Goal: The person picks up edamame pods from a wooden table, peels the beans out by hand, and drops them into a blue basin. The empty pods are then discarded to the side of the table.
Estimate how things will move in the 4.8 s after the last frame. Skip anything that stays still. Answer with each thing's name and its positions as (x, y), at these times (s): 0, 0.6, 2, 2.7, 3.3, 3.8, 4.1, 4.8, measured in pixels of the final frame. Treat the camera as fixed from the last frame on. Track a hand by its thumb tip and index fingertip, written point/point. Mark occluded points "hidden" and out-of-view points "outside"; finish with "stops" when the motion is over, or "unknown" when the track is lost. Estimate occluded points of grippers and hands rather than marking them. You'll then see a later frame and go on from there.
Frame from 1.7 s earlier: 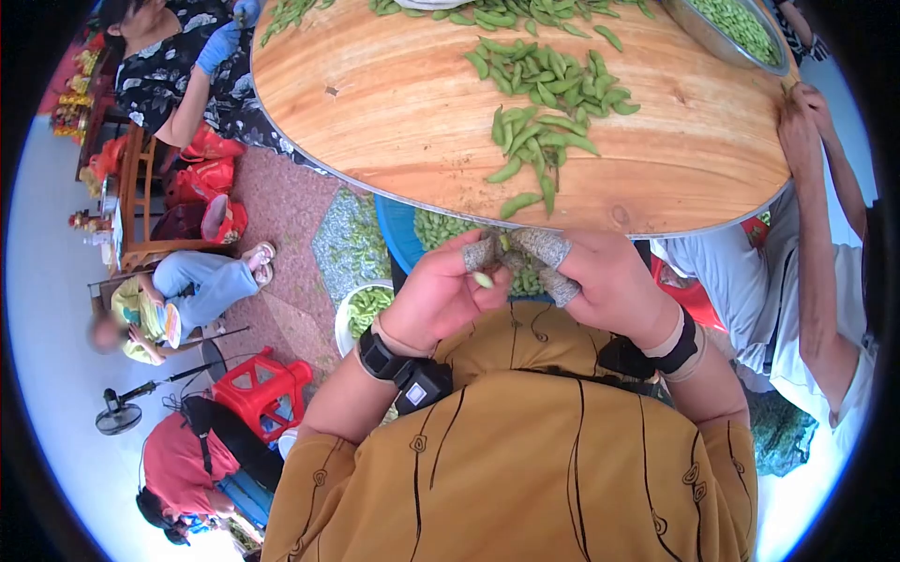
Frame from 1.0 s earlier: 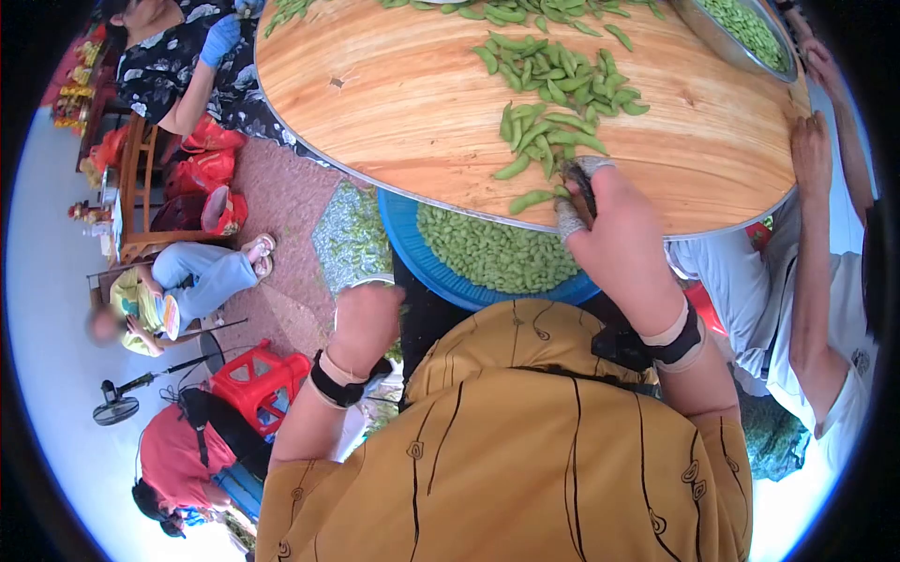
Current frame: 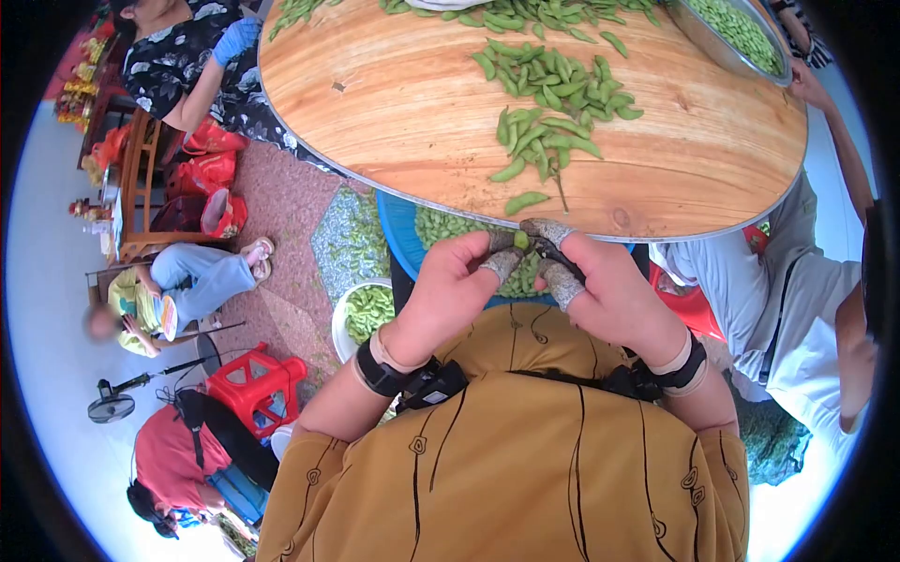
small black knife: (557, 257) (547, 252) (525, 287) (543, 258) (542, 250) (536, 249) (544, 250) (529, 258)
green edamame pod: (522, 242) (518, 249) (489, 298) hidden hidden hidden hidden hidden
green edamame pod: (526, 201) (526, 201) (526, 201) (503, 226) (512, 238) (511, 248) (512, 246) (520, 269)
left hand: (512, 266)/(528, 251) (496, 273)/(505, 266) (475, 307)/(469, 304) (502, 248)/(522, 242) (476, 258)/(494, 256) (504, 267)/(506, 268) (499, 270)/(506, 270) (488, 288)/(503, 285)
right hand: (554, 282)/(543, 255) (546, 279)/(522, 264) (544, 296)/(539, 279) (525, 277)/(533, 242) (537, 276)/(516, 244) (533, 267)/(508, 252) (544, 277)/(514, 251) (532, 285)/(540, 259)

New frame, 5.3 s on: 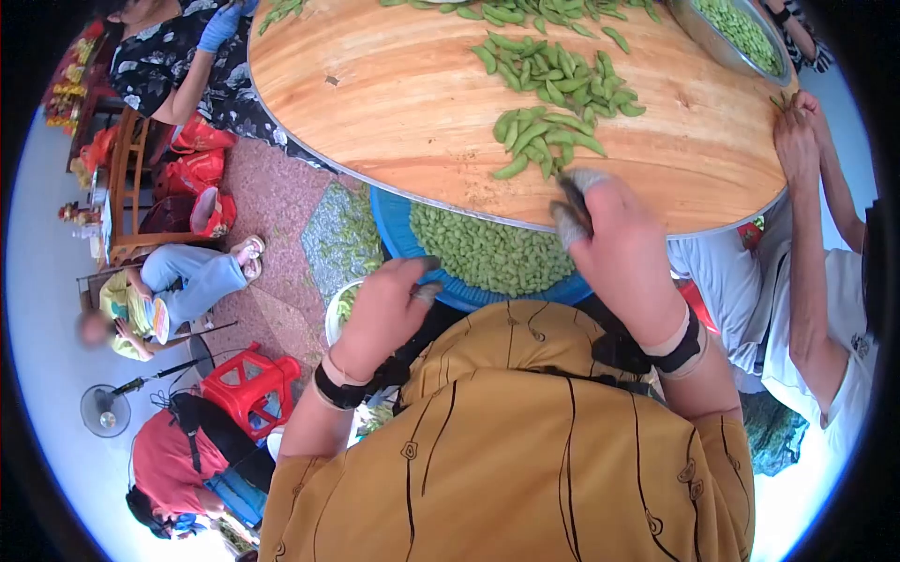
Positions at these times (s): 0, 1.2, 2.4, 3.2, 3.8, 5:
small black knife: (575, 201) (615, 167) (574, 240) (566, 251) (563, 246) (557, 261)
green edamame pod: hidden (586, 162) (533, 224) (533, 251) (530, 268) (530, 272)
left hand: (426, 286)/(432, 261) (468, 269)/(482, 247) (490, 252)/(525, 227) (516, 264)/(522, 274) (532, 286)/(537, 280) (504, 287)/(522, 262)
right hand: (571, 219)/(567, 193) (576, 182)/(591, 153) (572, 266)/(540, 213) (551, 270)/(542, 244) (543, 274)/(537, 268) (551, 277)/(557, 262)

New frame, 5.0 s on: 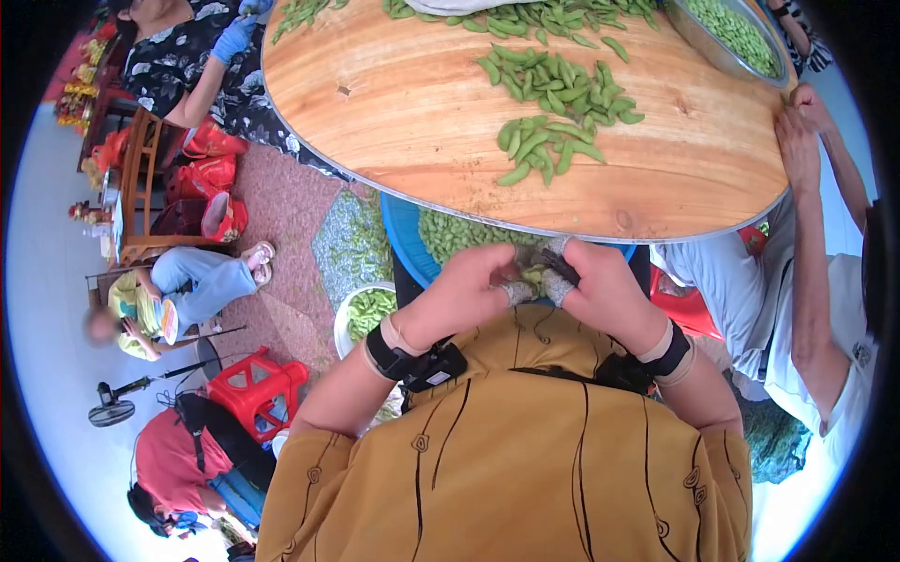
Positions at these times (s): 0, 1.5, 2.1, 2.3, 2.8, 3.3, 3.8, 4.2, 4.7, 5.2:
small black knife: (558, 264) (569, 230) (565, 242) (567, 245) (557, 254) (559, 256) (568, 252) (572, 169) (528, 304) (550, 252)
green edamame pod: (513, 174) (533, 210) (537, 240) (533, 239) (530, 245) (524, 260) (526, 255) (404, 283) hidden hidden
green edamame pod: hidden hidden hidden hidden hidden hidden hidden (546, 168) (527, 199) (508, 230)
left hand: (508, 290)/(526, 266) (514, 236)/(528, 217) (527, 262)/(536, 251) (520, 266)/(521, 242) (503, 268)/(506, 251) (505, 280)/(519, 271) (495, 272)/(505, 262) (384, 304)/(392, 283) (510, 235)/(533, 234) (501, 248)/(514, 237)
right hand: (553, 280)/(558, 265) (573, 260)/(541, 213) (563, 265)/(537, 244) (568, 273)/(536, 245) (562, 280)/(537, 251) (551, 276)/(554, 251) (553, 269)/(561, 248) (556, 174)/(567, 153) (524, 284)/(525, 271) (546, 276)/(535, 251)

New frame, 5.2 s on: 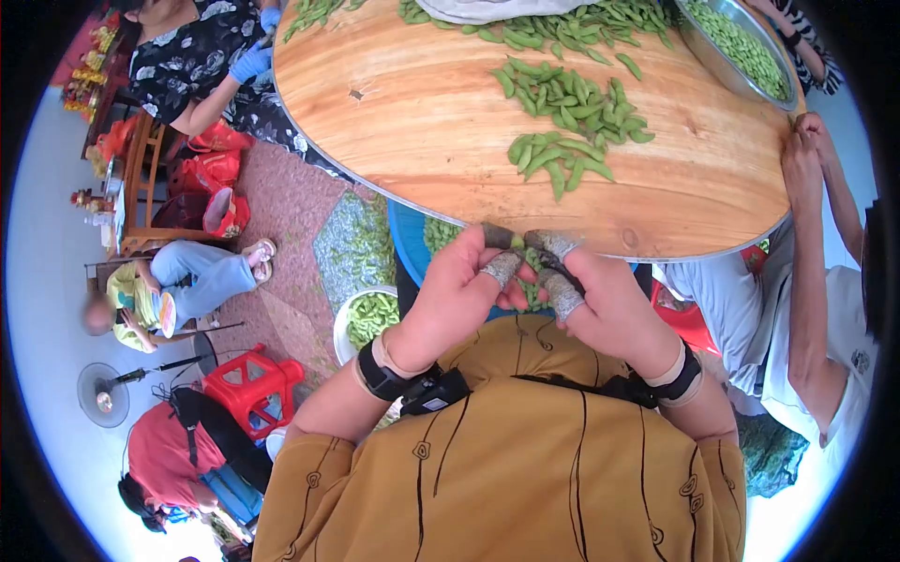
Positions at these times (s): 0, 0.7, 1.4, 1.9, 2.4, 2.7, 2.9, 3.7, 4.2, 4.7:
small black knife: (558, 268) (559, 264) (573, 276) (550, 292) (539, 308) (621, 190) (624, 191) (605, 245) (587, 262) (580, 264)
green edamame pod: (517, 244) (530, 263) (536, 275) (522, 293) (454, 303) hidden hidden hidden hidden hidden
green edamame pod: (599, 169) (599, 169) (599, 169) (599, 169) (599, 169) (599, 169) (595, 174) (576, 215) (564, 254) (551, 252)
left hand: (510, 262)/(523, 251) (518, 280)/(527, 270) (505, 299)/(530, 299) (492, 297)/(502, 294) (436, 319)/(435, 311) (447, 301)/(443, 289) (519, 286)/(528, 269) (553, 246)/(569, 232) (544, 282)/(563, 273) (521, 284)/(530, 267)
right hand: (553, 292)/(543, 267) (558, 283)/(537, 277) (560, 294)/(550, 274) (553, 301)/(556, 281) (535, 323)/(544, 307) (618, 194)/(625, 179) (615, 200)/(624, 182) (596, 278)/(582, 235) (589, 278)/(564, 266) (574, 281)/(558, 275)

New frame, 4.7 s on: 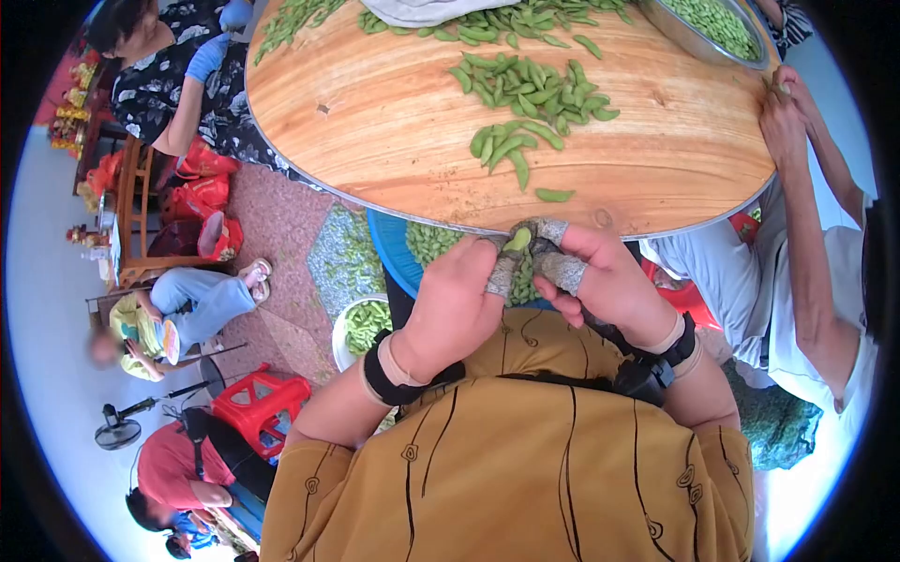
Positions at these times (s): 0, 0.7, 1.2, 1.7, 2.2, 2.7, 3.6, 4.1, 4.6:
small black knife: (548, 249) (530, 268) (543, 253) (548, 250) (541, 270) (538, 262) (549, 243) (540, 264) (537, 256)
green edamame pod: (519, 240) (505, 276) (505, 261) (513, 265) (499, 279) (495, 270) hidden hidden hidden
green edamame pod: (554, 195) (554, 195) (554, 195) (554, 195) (554, 195) (554, 195) (518, 246) (505, 252) (505, 258)
left hand: (492, 275)/(499, 257) (463, 309)/(481, 291) (471, 295)/(483, 263) (493, 287)/(501, 257) (485, 284)/(477, 296) (468, 289)/(465, 306) (492, 278)/(499, 279) (480, 281)/(505, 266) (479, 277)/(497, 270)
right hand: (544, 267)/(527, 263) (523, 289)/(536, 261) (523, 280)/(514, 273) (521, 270)/(512, 266) (524, 283)/(534, 260) (521, 283)/(530, 269) (530, 259)/(531, 251) (533, 287)/(514, 259) (536, 278)/(504, 262)

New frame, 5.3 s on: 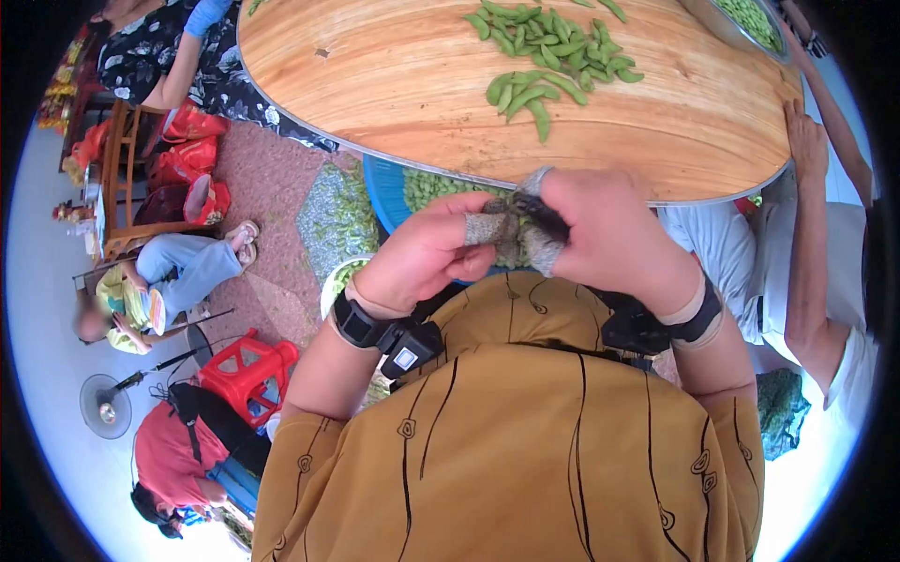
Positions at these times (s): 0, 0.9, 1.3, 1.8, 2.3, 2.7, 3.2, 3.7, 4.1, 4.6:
small black knife: (541, 216) (506, 253) (501, 267) (559, 228) (604, 235) (603, 237) (598, 238) (600, 242) (609, 118) (637, 120)
green edamame pod: (512, 225) (483, 263) (487, 280) hidden hidden hidden hidden hidden hidden hidden
long curved edamame pod: (567, 86) (567, 86) (567, 86) (567, 86) (567, 86) (567, 86) (567, 86) (567, 86) (567, 86) (586, 106)
left hand: (499, 219)/(512, 226) (465, 267)/(470, 279) (481, 284)/(485, 293) (430, 257)/(435, 244) (521, 225)/(538, 212) (525, 232)/(540, 224) (529, 227)/(540, 217) (511, 226)/(509, 216) (387, 255)/(376, 255) (464, 208)/(468, 178)
right hand: (534, 234)/(547, 210) (501, 273)/(508, 248) (519, 281)/(509, 257) (574, 241)/(569, 227) (611, 249)/(610, 239) (602, 245)/(606, 239) (600, 247)/(602, 240) (598, 250)/(605, 240) (610, 129)/(609, 113) (620, 132)/(631, 122)

